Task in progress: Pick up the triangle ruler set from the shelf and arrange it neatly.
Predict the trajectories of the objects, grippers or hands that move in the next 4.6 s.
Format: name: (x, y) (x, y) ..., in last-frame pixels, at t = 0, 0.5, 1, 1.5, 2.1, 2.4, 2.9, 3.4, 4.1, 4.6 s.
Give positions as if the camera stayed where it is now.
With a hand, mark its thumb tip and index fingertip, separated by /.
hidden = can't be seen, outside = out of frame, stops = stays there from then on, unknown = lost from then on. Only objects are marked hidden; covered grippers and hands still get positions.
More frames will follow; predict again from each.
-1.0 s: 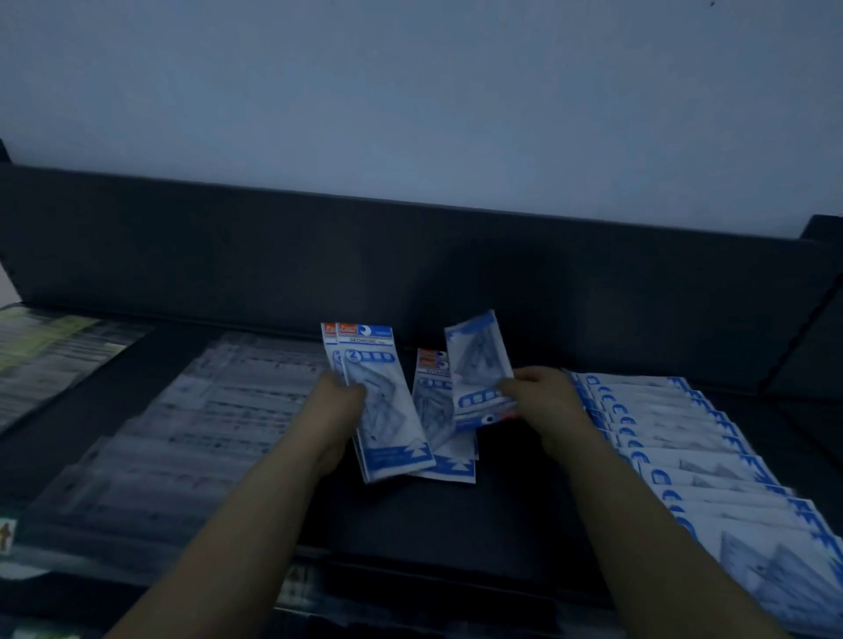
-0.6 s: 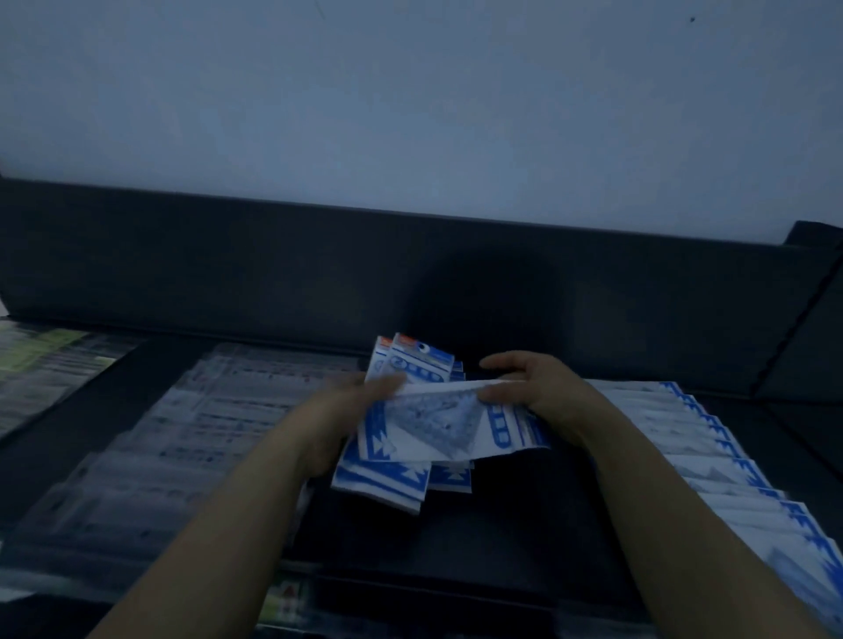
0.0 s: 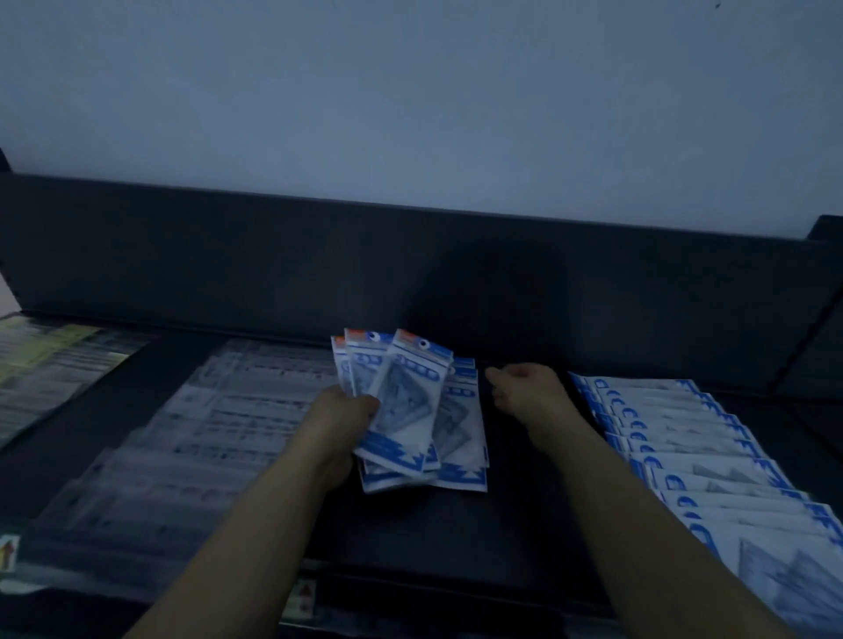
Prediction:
bunch of blue-and-white triangle ruler packs: (373, 415) (381, 399) (406, 377) (470, 425) (508, 431) (706, 511) (694, 500) (703, 536) (688, 540) (690, 557)
small stack of blue-and-white triangle ruler packs: (457, 426) (483, 410) (460, 403) hidden hidden hidden hidden hidden hidden hidden
left hand: (377, 408)/(381, 402) (395, 413)/(400, 400) (435, 388)/(414, 368) (452, 428)/(397, 357) (466, 418)/(457, 392) (660, 517)/(646, 480) (696, 510)/(664, 472) (711, 534)/(660, 467) (646, 463)/(643, 436) (637, 376)/(588, 366)
right hand: (475, 370)/(483, 376) (482, 408)/(483, 406) (455, 399)/(443, 386) (498, 445)/(486, 392) (546, 460)/(563, 437) (792, 561)/(777, 517) (784, 534)/(748, 470) (796, 576)/(739, 485) (788, 460)/(764, 440) (731, 385)/(725, 381)

